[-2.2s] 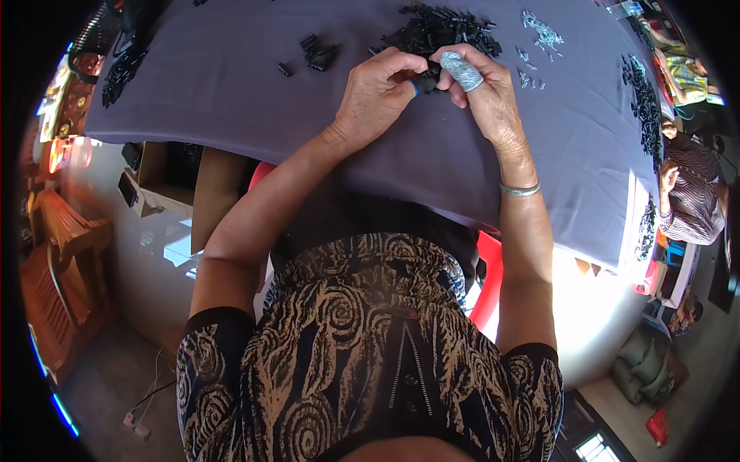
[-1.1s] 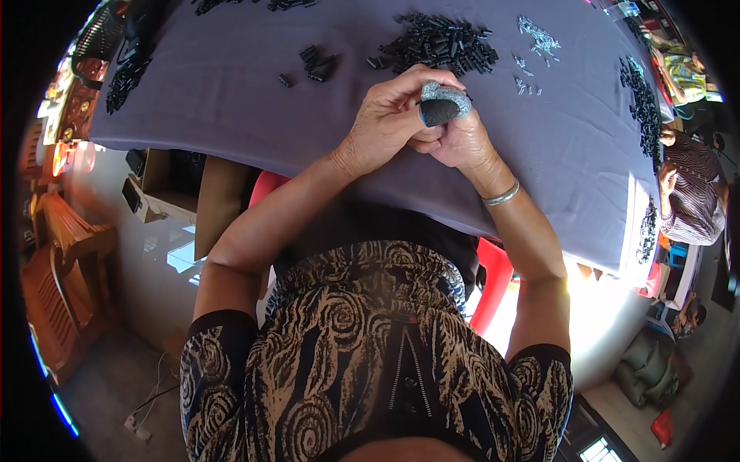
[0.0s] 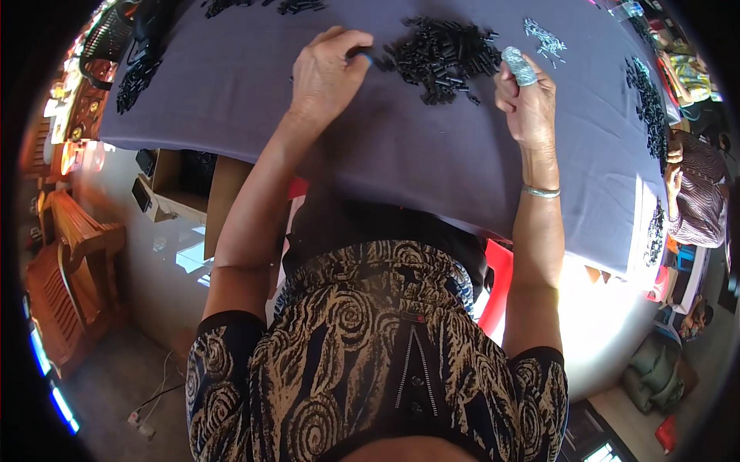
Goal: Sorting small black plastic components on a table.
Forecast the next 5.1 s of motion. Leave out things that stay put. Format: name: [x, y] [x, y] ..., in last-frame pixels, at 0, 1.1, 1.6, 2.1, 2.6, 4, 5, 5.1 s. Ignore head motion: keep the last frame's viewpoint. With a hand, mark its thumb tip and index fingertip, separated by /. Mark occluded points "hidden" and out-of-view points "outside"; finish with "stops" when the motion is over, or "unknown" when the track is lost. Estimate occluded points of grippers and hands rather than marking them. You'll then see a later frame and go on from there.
left hand: [362, 57]/[369, 43] [376, 76]/[386, 60] [388, 81]/[400, 65] [410, 82]/[427, 75] [408, 89]/[428, 76] [397, 72]/[409, 74] stops
right hand: [512, 55]/[502, 75] [457, 82]/[456, 74] [464, 90]/[463, 83] [432, 85]/[431, 75] [463, 74]/[456, 60] [442, 61]/[439, 48] [448, 65]/[447, 58] [449, 63]/[449, 56]

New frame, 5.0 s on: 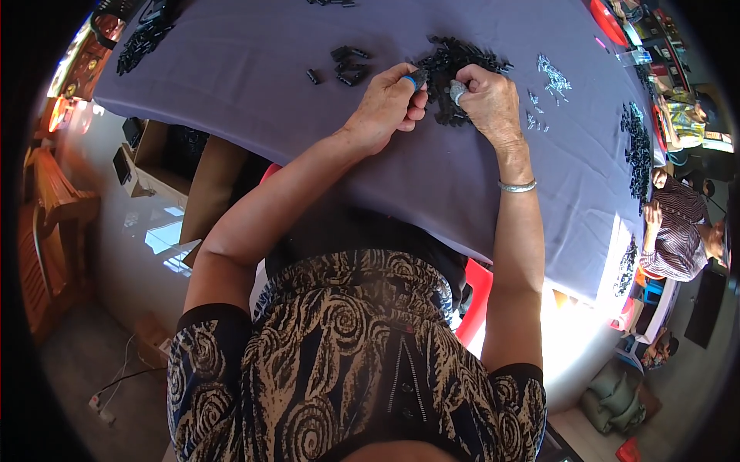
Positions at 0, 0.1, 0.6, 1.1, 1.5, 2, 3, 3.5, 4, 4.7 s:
small bunch of black plastic components: [349, 66] [349, 66] [349, 66] [349, 66] [349, 66] [350, 65] [351, 62] [270, 99] [199, 147] hidden
left hand: [411, 85]/[424, 87] [412, 86]/[427, 87] [418, 79]/[435, 86] [421, 85]/[434, 89] [422, 93]/[439, 82] [375, 43]/[384, 31] [354, 67]/[357, 56] [259, 127]/[268, 111] [211, 141]/[210, 132] [271, 145]/[277, 118]
right hand: [461, 86]/[462, 80] [463, 85]/[465, 78] [442, 86]/[437, 78] [455, 96]/[454, 83] [450, 88]/[451, 77] [452, 84]/[458, 72] [465, 81]/[469, 74] [496, 74]/[495, 72] [507, 79]/[506, 68] [510, 82]/[508, 72]

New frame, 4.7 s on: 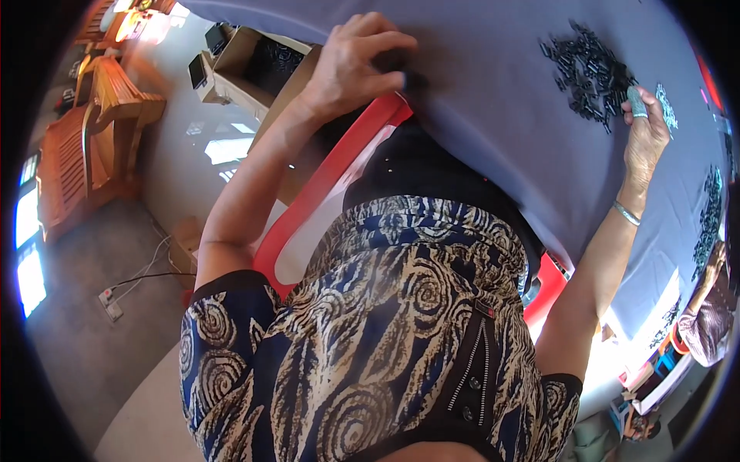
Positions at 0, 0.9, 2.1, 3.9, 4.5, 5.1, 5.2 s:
open cardboard box of black parts: [318, 133] [318, 133] [320, 128] [323, 92] stops
left hand: [393, 70]/[407, 43] [350, 123]/[356, 102] [372, 144]/[385, 131] [326, 25]/[339, 7] [562, 51]/[579, 46] [568, 67]/[583, 59] [568, 69]/[585, 61]
right hand: [634, 97]/[634, 87] [653, 128]/[652, 117] [629, 133]/[631, 123] [626, 118]/[630, 112] [609, 104]/[605, 90] [604, 95]/[611, 90] [600, 87]/[607, 82]

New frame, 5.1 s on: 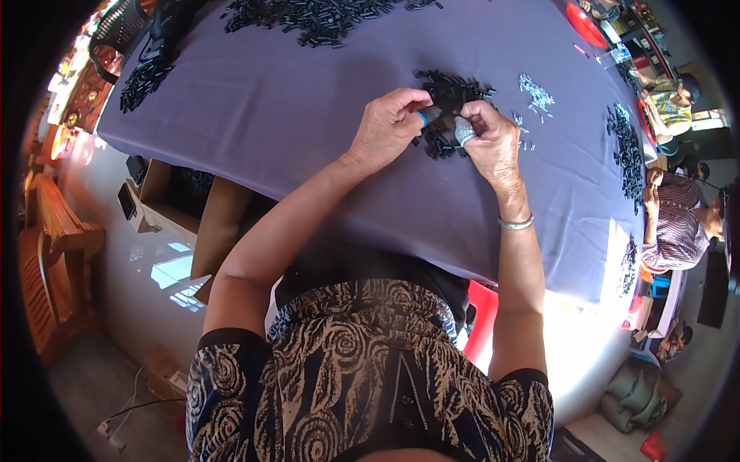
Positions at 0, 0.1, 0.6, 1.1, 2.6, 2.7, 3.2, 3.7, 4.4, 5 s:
left hand: [418, 117]/[429, 102] [419, 119]/[433, 103] [385, 85]/[394, 73] [385, 83]/[396, 77] [374, 69]/[377, 80] [375, 71]/[380, 79] [385, 81]/[398, 80] stops
right hand: [460, 123]/[464, 115] [452, 120]/[456, 112] [447, 99]/[445, 87] [441, 109]/[440, 98] [462, 104]/[456, 91] [476, 98]/[471, 85] [457, 114]/[448, 104] [474, 102]/[467, 88] [459, 108]/[451, 95] [451, 115]/[452, 108]

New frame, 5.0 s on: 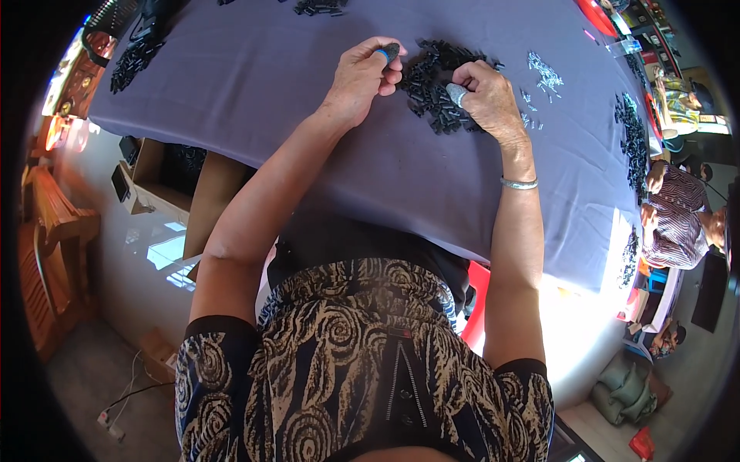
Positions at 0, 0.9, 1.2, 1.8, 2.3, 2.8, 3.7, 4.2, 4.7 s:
handful of black plastic components: hidden hidden [377, 63] [385, 67] [399, 77] [372, 57] [370, 59] [371, 64] [374, 64]
left hand: [387, 55]/[404, 53] [402, 64]/[415, 57] [380, 44]/[387, 46] [391, 47]/[399, 49] [411, 55]/[416, 58] [375, 39]/[386, 43] [357, 35]/[381, 36] [366, 43]/[382, 42] unknown
right hand: [456, 89]/[458, 82] [434, 69]/[437, 51] [431, 86]/[445, 70] [435, 85]/[441, 79] [430, 67]/[432, 59] [431, 61]/[417, 51] [382, 48]/[386, 43] [435, 56]/[424, 46] [449, 102]/[436, 92]

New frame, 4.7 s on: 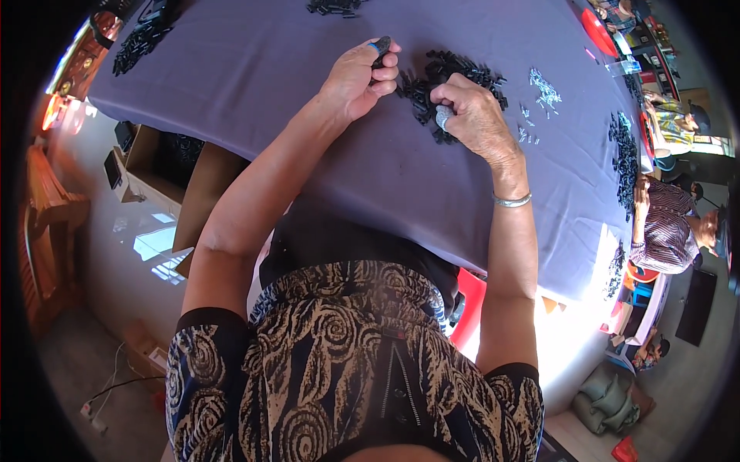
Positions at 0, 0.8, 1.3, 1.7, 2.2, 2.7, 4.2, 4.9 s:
handful of black plastic components: [381, 69] [387, 69] [383, 68] [380, 67] [379, 71] [385, 71] [397, 72] [386, 67]
right hand: [451, 112]/[439, 101] [436, 75]/[437, 68] [404, 61]/[404, 51] [472, 94]/[473, 90] [466, 114]/[466, 109] [463, 100]/[463, 94] [433, 77]/[436, 73] [466, 75]/[468, 69]

